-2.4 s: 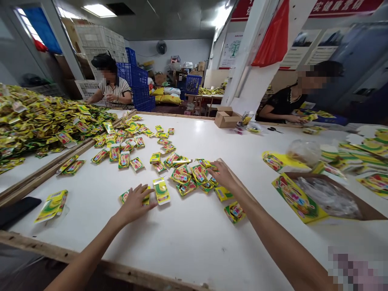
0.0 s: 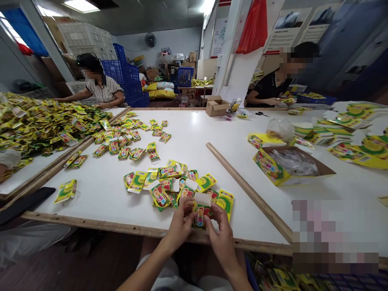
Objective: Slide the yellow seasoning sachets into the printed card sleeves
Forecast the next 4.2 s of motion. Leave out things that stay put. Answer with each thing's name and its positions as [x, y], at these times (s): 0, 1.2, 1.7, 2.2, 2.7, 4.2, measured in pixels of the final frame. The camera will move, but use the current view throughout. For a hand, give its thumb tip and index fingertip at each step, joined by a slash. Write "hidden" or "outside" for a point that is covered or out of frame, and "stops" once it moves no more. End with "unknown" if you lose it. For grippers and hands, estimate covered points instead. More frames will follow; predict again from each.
yellow-green printed card sleeve: [201, 213] [205, 220] [204, 220] [296, 277] hidden hidden
yellow-green printed card sleeve: [187, 192] [187, 192] [187, 192] [187, 192] [182, 197] [175, 215]
left hand: [197, 211]/[195, 200] [202, 209]/[204, 207] [202, 211]/[204, 210] unknown
right hand: [206, 216]/[209, 204] [209, 210]/[206, 207] [208, 211]/[206, 208] [285, 243]/[283, 239] [188, 193]/[195, 187] [183, 203]/[182, 203]

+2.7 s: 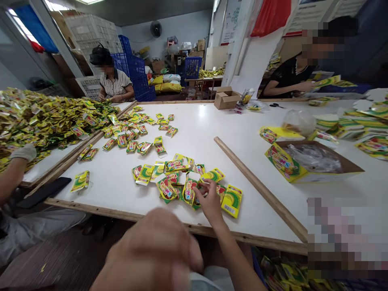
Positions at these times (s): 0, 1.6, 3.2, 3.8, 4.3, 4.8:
yellow-green printed card sleeve: [190, 189] [183, 206] hidden hidden hidden hidden
yellow-green printed card sleeve: [167, 189] [167, 189] [169, 193] [189, 209] stops
left hand: [164, 271]/[164, 262] [185, 195]/[186, 194] [166, 190]/[167, 188] [184, 205]/[186, 203] [184, 204]/[187, 201] [186, 199]/[187, 198]
right hand: [196, 185]/[203, 181] [191, 196]/[190, 195] [276, 235]/[275, 232] [194, 203]/[189, 202] [194, 206]/[191, 202] [193, 200]/[192, 200]

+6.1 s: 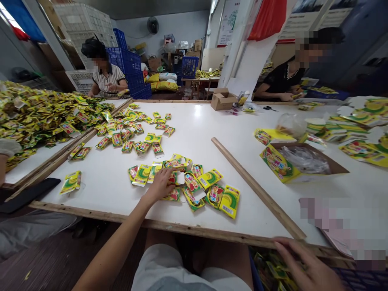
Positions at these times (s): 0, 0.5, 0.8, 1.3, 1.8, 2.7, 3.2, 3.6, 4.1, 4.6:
yellow-green printed card sleeve: [173, 178] [187, 200] [189, 211] [191, 210] [190, 212] [191, 213] hidden hidden hidden hidden
yellow-green printed card sleeve: [172, 195] [172, 195] [172, 195] [172, 195] [172, 195] [172, 195] [171, 197] [177, 204] [179, 209] [178, 210]
left hand: [172, 184]/[176, 169] [191, 203]/[181, 186] [186, 209]/[185, 201] [188, 200]/[188, 192] [190, 199]/[191, 197] [188, 203]/[188, 195] [172, 205]/[169, 187] [186, 213]/[174, 192] [178, 202]/[179, 198] [178, 200]/[180, 198]

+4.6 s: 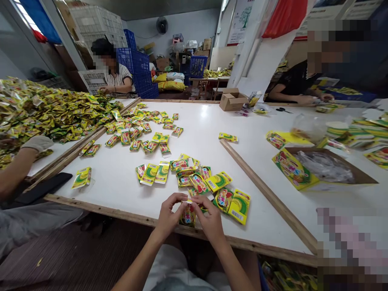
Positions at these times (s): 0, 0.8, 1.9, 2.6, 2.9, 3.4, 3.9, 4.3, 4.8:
yellow-green printed card sleeve: [199, 184] [199, 184] [204, 191] [188, 204] [186, 211] [186, 213] [185, 211] [186, 213] [304, 273]
yellow-green printed card sleeve: [196, 191] [196, 191] [196, 191] [196, 191] [196, 191] [196, 191] [196, 191] [196, 191] [201, 200]
left hand: [186, 202]/[188, 200] [187, 197]/[188, 197] [194, 188]/[209, 180] [183, 205]/[180, 192] [183, 207]/[183, 195] [185, 200]/[186, 198] [186, 196]/[186, 194] [185, 201]/[187, 200] [196, 199]/[195, 190]

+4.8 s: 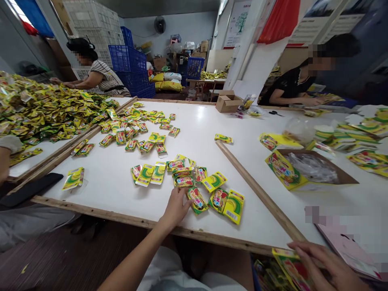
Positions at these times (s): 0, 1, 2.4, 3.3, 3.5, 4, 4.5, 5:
yellow-green printed card sleeve: [196, 200] [190, 215] [190, 215] [310, 273] hidden hidden hidden hidden
yellow-green printed card sleeve: [234, 206] [234, 206] [234, 206] [234, 206] [234, 206] [225, 217] [193, 202] [187, 211]
left hand: [191, 199]/[190, 190] [189, 206]/[191, 206] [188, 204]/[190, 204] [186, 204]/[187, 202] [187, 206]/[188, 204] [201, 220]/[200, 205] [192, 204]/[192, 194] [184, 202]/[186, 197]
right hand: [289, 248]/[285, 243] [197, 206]/[195, 203] [196, 205]/[194, 204] [302, 250]/[301, 248] [264, 224]/[261, 220] [233, 202]/[235, 197] [202, 206]/[203, 201] [194, 199]/[191, 196]

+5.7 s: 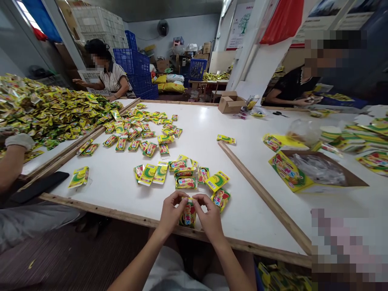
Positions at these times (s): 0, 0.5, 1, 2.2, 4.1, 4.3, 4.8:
yellow-green printed card sleeve: [189, 213] [200, 218] hidden hidden hidden hidden hidden
yellow-green printed card sleeve: [186, 183] [186, 183] [187, 189] [195, 215] hidden hidden hidden
yellow-green printed card sleeve: [217, 181] [217, 181] [217, 181] [217, 181] [217, 181] [217, 181] [210, 187]
left hand: [189, 198]/[189, 198] [188, 200]/[192, 198] [189, 195]/[189, 182] [191, 202]/[190, 200] [194, 204]/[195, 202] [193, 206]/[195, 205] [198, 212]/[193, 193]
right hand: [194, 198]/[193, 199] [209, 209]/[206, 207] unknown

